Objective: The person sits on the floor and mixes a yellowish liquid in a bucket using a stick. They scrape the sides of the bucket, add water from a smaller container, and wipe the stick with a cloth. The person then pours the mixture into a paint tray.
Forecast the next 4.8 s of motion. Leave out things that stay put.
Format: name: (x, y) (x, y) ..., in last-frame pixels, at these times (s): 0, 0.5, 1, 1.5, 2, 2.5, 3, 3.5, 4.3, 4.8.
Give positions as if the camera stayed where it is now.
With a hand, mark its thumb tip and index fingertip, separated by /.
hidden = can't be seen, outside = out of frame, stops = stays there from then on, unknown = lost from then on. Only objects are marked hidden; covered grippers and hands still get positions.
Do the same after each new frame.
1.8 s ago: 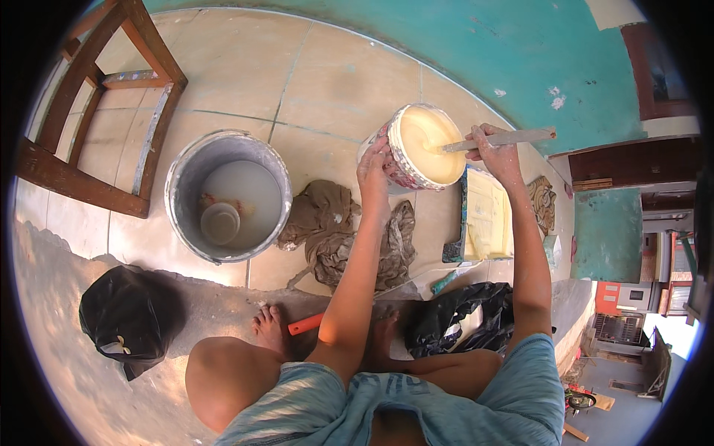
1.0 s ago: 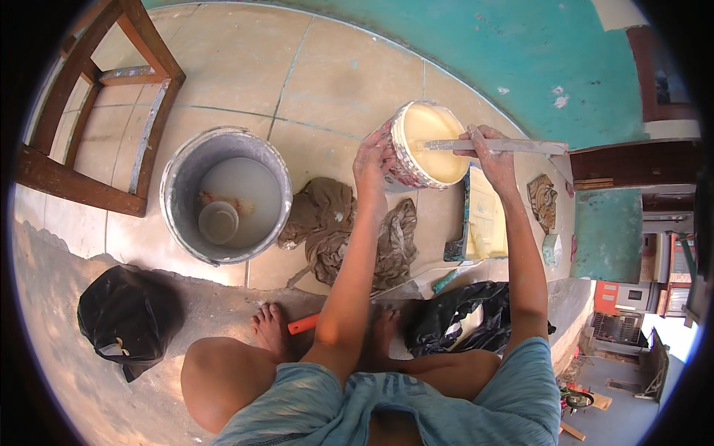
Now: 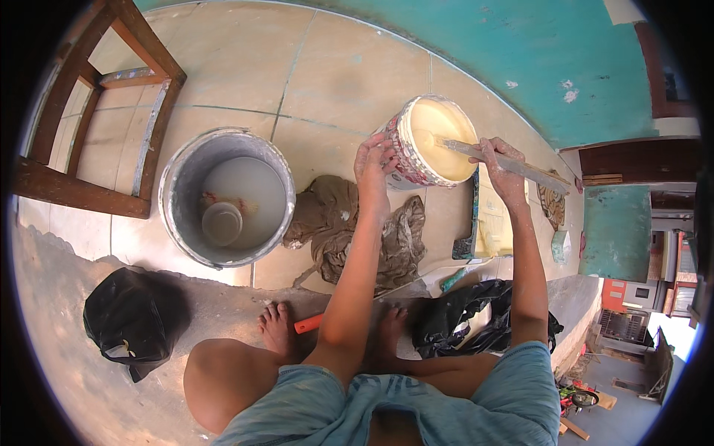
long flat stirring stick: (504, 163) (518, 157) (513, 151) (506, 152) (517, 152) (528, 155) (516, 165) (590, 163) stops
left hand: (376, 144)/(382, 136) (370, 144)/(375, 136) (369, 143)/(374, 133) (371, 145)/(374, 137) (365, 146)/(371, 138) (360, 145)/(365, 136) (371, 148)/(378, 142) (373, 146)/(380, 138) (366, 146)/(373, 136) (364, 145)/(371, 136)
right hand: (484, 143)/(479, 152) (486, 141)/(482, 152) (487, 135)/(479, 148) (484, 133)/(478, 142) (488, 134)/(484, 145) (508, 139)/(500, 148) (547, 165)/(535, 166) (637, 190)/(627, 186) (644, 191)/(633, 186) (643, 189)/(631, 184)

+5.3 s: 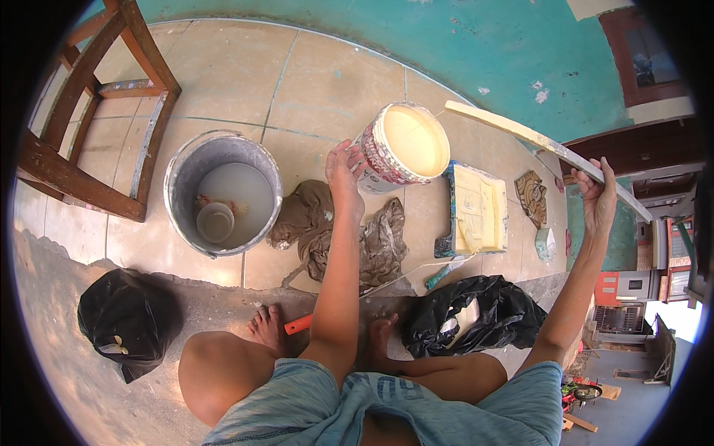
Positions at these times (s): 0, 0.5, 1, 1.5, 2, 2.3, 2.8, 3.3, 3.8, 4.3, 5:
long flat stirring stick: (556, 147) (553, 146) (550, 146) (545, 145) (544, 146) (543, 147) (542, 149) (535, 150) (507, 145) (487, 150) (468, 168)
right hand: (606, 161)/(594, 160) (605, 160)/(593, 159) (601, 159)/(588, 159) (595, 156)/(583, 156) (594, 156)/(582, 157) (593, 157)/(581, 157) (593, 158)/(581, 157) (583, 156)/(571, 158) (507, 131)/(498, 137) (473, 135)/(467, 143) (354, 178)/(361, 182)

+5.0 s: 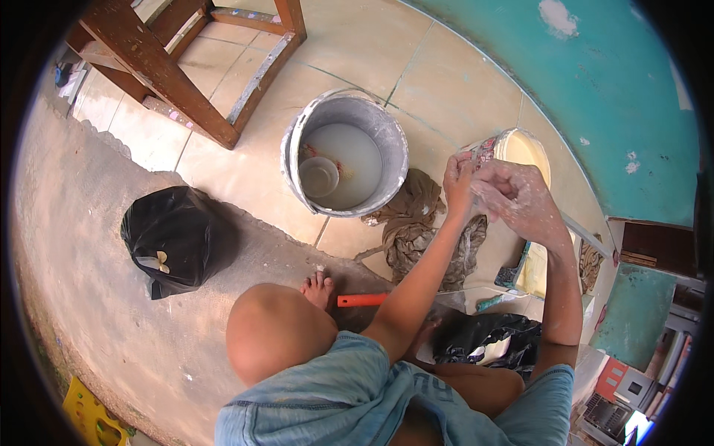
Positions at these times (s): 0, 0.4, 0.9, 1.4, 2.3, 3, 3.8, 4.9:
small clear plastic cup: (318, 177) (328, 184) (339, 192) (353, 168) (350, 168) (549, 169) (572, 161) (400, 169)
left hand: (470, 162)/(474, 153) (455, 163)/(456, 155) (457, 162)/(459, 154) (458, 159)/(456, 152) (454, 163)/(452, 158) (440, 159)/(443, 153) (439, 158)/(442, 152) (450, 160)/(450, 155)
right hand: (480, 189)/(483, 194) (311, 165)/(310, 161) (350, 174)/(347, 166) (363, 163)/(365, 159) (366, 152)/(371, 150) (562, 170)/(562, 173) (583, 174)/(585, 180) (331, 174)/(332, 170)

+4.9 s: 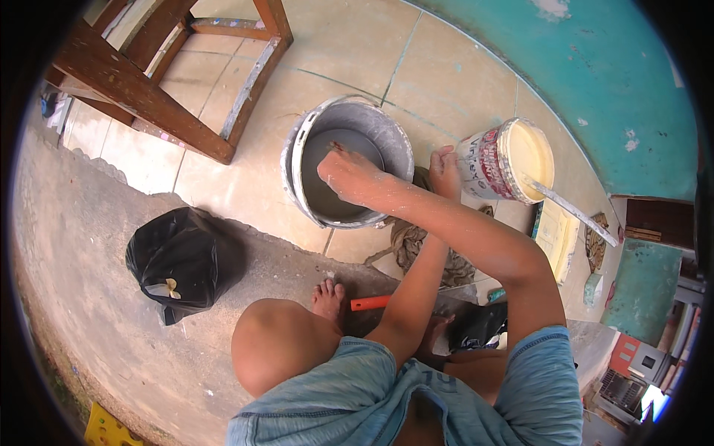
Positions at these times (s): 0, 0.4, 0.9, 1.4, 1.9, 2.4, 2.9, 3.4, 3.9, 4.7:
small clear plastic cup: (396, 173) (328, 187) (453, 151) (569, 158) (582, 147) (518, 136) (418, 159) (341, 181) (529, 152) (569, 156)
left hand: (452, 154)/(451, 149) (453, 156)/(452, 151) (441, 154)/(439, 148) (435, 153)/(436, 147) (434, 153)/(435, 146) (439, 156)/(440, 149) (439, 154)/(439, 148) stops
right hand: (333, 180)/(333, 176) (344, 170)/(351, 171) (471, 140)/(474, 143) (578, 162)/(577, 168) (583, 167)/(585, 172) (536, 149)/(536, 159) (334, 179)/(340, 173) (360, 166)/(366, 165) (537, 153)/(538, 157) (566, 171)/(571, 173)

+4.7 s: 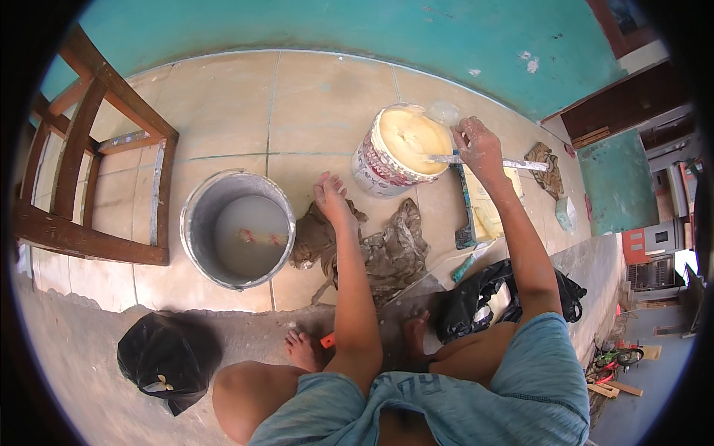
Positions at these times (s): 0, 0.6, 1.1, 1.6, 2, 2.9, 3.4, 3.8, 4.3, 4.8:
long flat stirring stick: (489, 162) (489, 162) (510, 167) (487, 109) (490, 113) (469, 132) (487, 112) (494, 120) (483, 134) (472, 136)
small clear plastic cup: (443, 115) (242, 237) stops
left hand: (328, 179)/(327, 173) (333, 184)/(326, 177) (386, 79)/(376, 63) (519, 80)/(505, 72) (505, 90)/(491, 94) (497, 79)/(482, 87) (504, 89)/(486, 93) (509, 80)/(494, 89) (508, 85)/(491, 91) (509, 91)/(489, 93)
right hand: (456, 130)/(462, 128) (325, 201)/(323, 187) (490, 158)/(476, 155) (423, 83)/(412, 99) (435, 87)/(425, 83) (426, 82)/(419, 92) (436, 86)/(429, 80) (437, 93)/(431, 105) (439, 91)/(431, 101) (431, 87)/(433, 76)

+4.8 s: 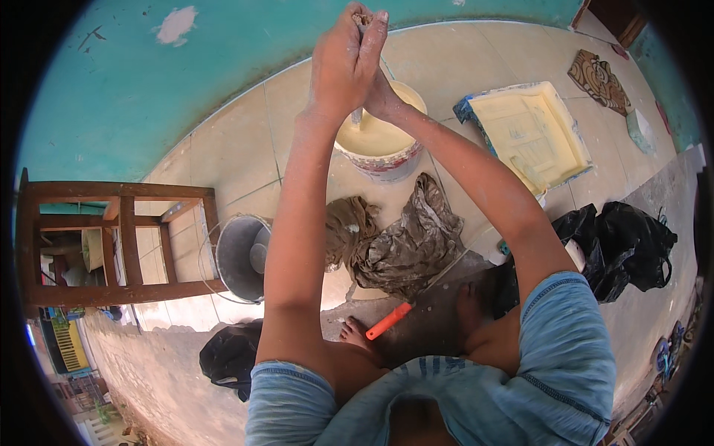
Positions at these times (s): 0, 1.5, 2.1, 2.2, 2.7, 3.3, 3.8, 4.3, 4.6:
long flat stirring stick: (358, 109) (373, 68) (367, 78) (366, 84) (353, 102) (354, 103) (363, 96) (394, 92) (398, 66)
left hand: (386, 17)/(377, 35) (392, 5)/(384, 23) (395, 15)/(381, 29) (390, 14)/(379, 30) (376, 5)/(366, 22) (372, 3)/(363, 20) (371, 3)/(365, 21) outside/(390, 15) (403, 8)/(392, 5)
right hand: (334, 67)/(339, 52) (348, 55)/(355, 28) (342, 60)/(350, 44) (346, 55)/(350, 36) (336, 67)/(342, 56) (337, 63)/(344, 64) (344, 64)/(348, 61) (375, 56)/(379, 63) (357, 55)/(365, 39)

